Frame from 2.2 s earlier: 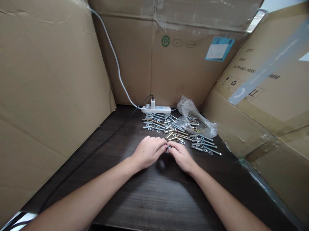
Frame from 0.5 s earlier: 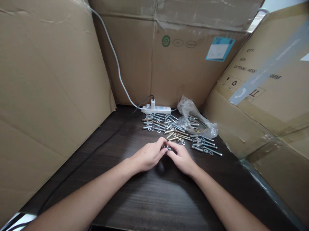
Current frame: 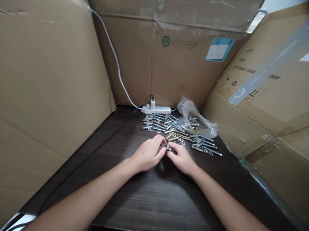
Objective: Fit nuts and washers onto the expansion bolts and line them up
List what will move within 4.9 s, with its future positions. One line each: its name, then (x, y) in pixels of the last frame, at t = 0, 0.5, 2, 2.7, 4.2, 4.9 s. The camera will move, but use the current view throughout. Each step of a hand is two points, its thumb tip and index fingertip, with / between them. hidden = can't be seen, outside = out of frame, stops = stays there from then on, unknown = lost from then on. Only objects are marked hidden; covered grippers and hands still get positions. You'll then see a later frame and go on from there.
left hand: (166, 148)/(167, 146) (165, 152)/(169, 147) (168, 149)/(167, 150) (165, 152)/(171, 146) (164, 152)/(172, 148) (163, 153)/(173, 148)
right hand: (168, 153)/(168, 155) (169, 153)/(166, 156) (171, 149)/(171, 150) (170, 150)/(169, 150) (171, 147)/(166, 143) (172, 147)/(166, 143)

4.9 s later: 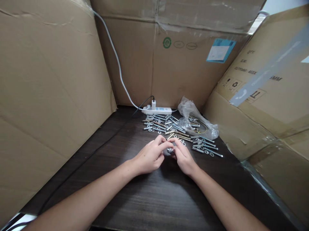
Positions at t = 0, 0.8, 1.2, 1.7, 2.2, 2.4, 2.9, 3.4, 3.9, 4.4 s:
silver expansion bolt with nut: (169, 150) (168, 151) (166, 146) (166, 144) (186, 127) (197, 118) (193, 118) hidden hidden hidden
left hand: (163, 153)/(174, 149) (169, 155)/(169, 153) (166, 149)/(167, 148) (164, 146)/(167, 144) (161, 142)/(163, 137) (160, 144)/(163, 140) (159, 144)/(162, 140) (160, 147)/(162, 149) (167, 144)/(171, 142) (166, 143)/(171, 139)
right hand: (172, 148)/(167, 144) (171, 149)/(165, 144) (171, 146)/(166, 146) (171, 144)/(172, 152) (188, 129)/(185, 128) (199, 119)/(197, 119) (196, 118)/(193, 117) (192, 134)/(186, 134) (184, 139)/(179, 138) (188, 139)/(185, 140)

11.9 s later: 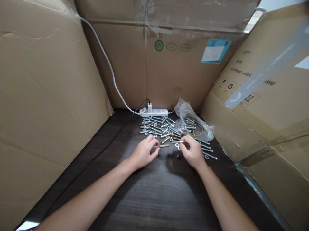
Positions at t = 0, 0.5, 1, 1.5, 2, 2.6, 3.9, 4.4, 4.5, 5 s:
gold expansion sleeve: (163, 146) (165, 147) (165, 151) (166, 151) (154, 147) (156, 150) stops
gold threaded bolt: (179, 142) (177, 145) (170, 152) (167, 151) (156, 146) (158, 150) stops
flat metal washer: (177, 145) hidden hidden hidden hidden hidden (173, 149) (162, 198) (164, 217) (173, 188)
left hand: (158, 149)/(159, 147) (160, 149)/(161, 149) (164, 153)/(165, 152) (162, 152)/(162, 153) (158, 146)/(154, 151) (160, 151)/(155, 154) stops
right hand: (182, 143)/(182, 146) (180, 147)/(180, 150) (172, 156)/(169, 151) (172, 149)/(169, 152) (179, 146)/(178, 145) (176, 146)/(177, 145) (173, 150)/(173, 149) (163, 226)/(161, 200) outside/(161, 217) (172, 190)/(170, 190)

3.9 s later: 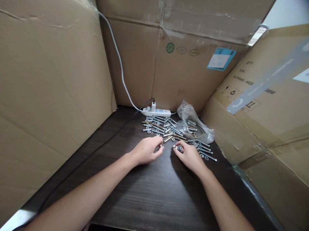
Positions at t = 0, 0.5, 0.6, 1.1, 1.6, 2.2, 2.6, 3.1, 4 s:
flat metal washer: (175, 148) (163, 194) (165, 214) (177, 184) (162, 146) (162, 147) (162, 148) hidden hidden
right hand: (176, 149)/(175, 148) (165, 221)/(164, 196) outside/(163, 212) (177, 185)/(174, 186) (165, 151)/(162, 149) (165, 152)/(163, 148) (165, 151)/(162, 147) (161, 152)/(159, 154) (164, 151)/(163, 149)

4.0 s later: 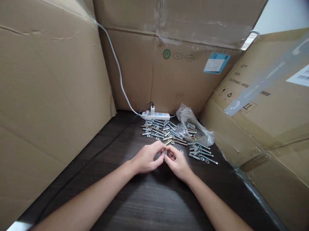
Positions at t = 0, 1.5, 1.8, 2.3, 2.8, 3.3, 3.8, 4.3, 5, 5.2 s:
split lock washer: (182, 151) (182, 151) (182, 151) (182, 151) (177, 158) (174, 146) (168, 151) (166, 152) stops
gold hex nut: hidden (173, 148) (172, 149) (177, 153) (181, 157) (182, 151) (175, 154) (173, 154) (171, 153) (167, 153)
right hand: (163, 155)/(162, 154) (171, 150)/(170, 143) (170, 153)/(168, 144) (177, 146)/(173, 146) (179, 158)/(178, 157) (177, 150)/(175, 145) (170, 156)/(167, 151) (169, 156)/(166, 151) (171, 156)/(165, 150) (170, 155)/(167, 153)

